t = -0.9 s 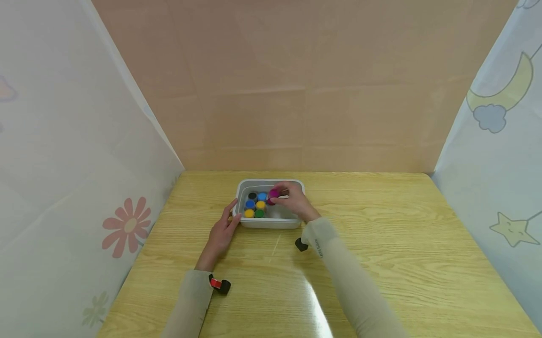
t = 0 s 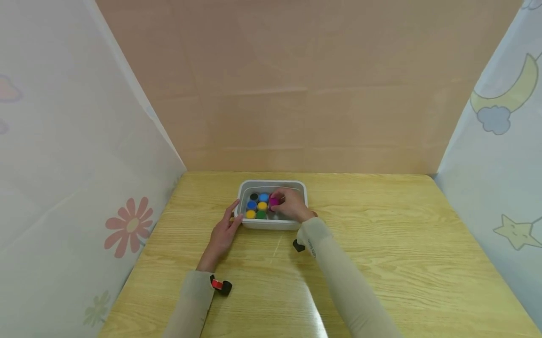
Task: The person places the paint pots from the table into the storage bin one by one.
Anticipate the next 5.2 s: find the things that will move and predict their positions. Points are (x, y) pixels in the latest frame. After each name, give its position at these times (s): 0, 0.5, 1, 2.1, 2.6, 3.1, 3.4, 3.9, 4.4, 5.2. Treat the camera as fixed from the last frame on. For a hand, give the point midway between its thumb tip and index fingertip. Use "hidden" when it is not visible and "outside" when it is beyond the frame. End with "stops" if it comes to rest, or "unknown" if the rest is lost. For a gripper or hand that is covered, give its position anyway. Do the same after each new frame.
right hand: (274, 206) (275, 207) (275, 209) (274, 208) (275, 204) (291, 193) (306, 192) (318, 204) (312, 215) (312, 217)

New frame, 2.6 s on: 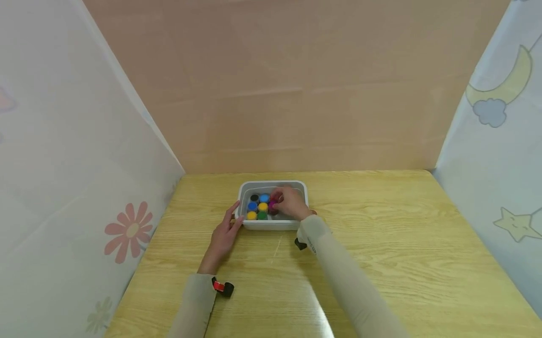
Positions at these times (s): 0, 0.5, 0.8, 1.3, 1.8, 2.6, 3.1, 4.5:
brown paint pot: hidden (312, 216) (312, 216) (312, 216) (311, 216) (312, 215) (314, 209) (316, 193)
right hand: (275, 205) (290, 192) (305, 191) (317, 203) (312, 214) (312, 216) (315, 208) (317, 191)

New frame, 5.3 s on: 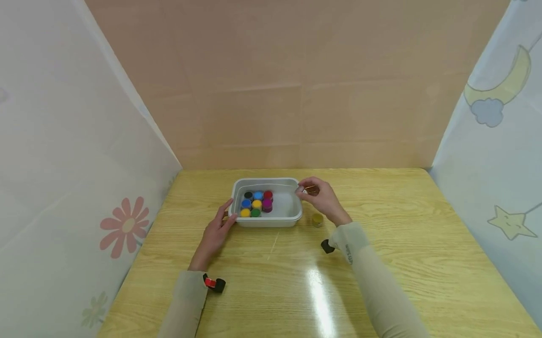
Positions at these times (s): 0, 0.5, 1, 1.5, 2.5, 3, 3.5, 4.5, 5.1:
brown paint pot: (301, 191) (293, 194) (284, 197) (271, 201) (267, 208) stops
right hand: (302, 190) (292, 194) (284, 199) (270, 204) (267, 212) (267, 214) (268, 215) (301, 200) (320, 212)

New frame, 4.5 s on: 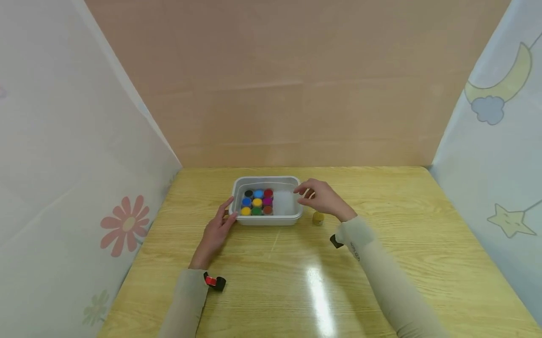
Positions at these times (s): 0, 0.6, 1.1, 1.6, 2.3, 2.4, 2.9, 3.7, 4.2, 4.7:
ochre yellow paint pot: (318, 218) (318, 218) (318, 218) (318, 217) (317, 203) (316, 202) (319, 196) (316, 192) (308, 190) (303, 191)
right hand: (300, 199) (319, 210) (321, 221) (319, 220) (321, 204) (321, 202) (321, 197) (318, 190) (310, 189) (304, 191)

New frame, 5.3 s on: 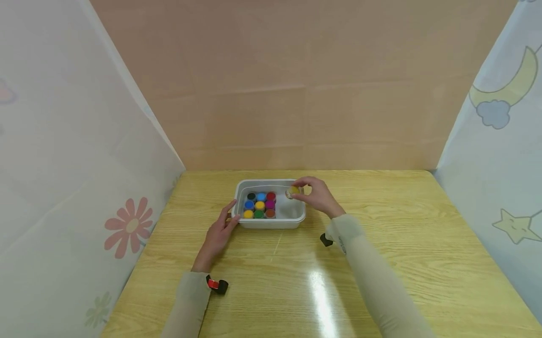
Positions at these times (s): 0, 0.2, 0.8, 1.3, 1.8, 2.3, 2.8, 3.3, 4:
ochre yellow paint pot: (293, 192) (290, 190) (285, 193) (282, 197) stops
right hand: (296, 192) (293, 191) (286, 194) (284, 198) stops

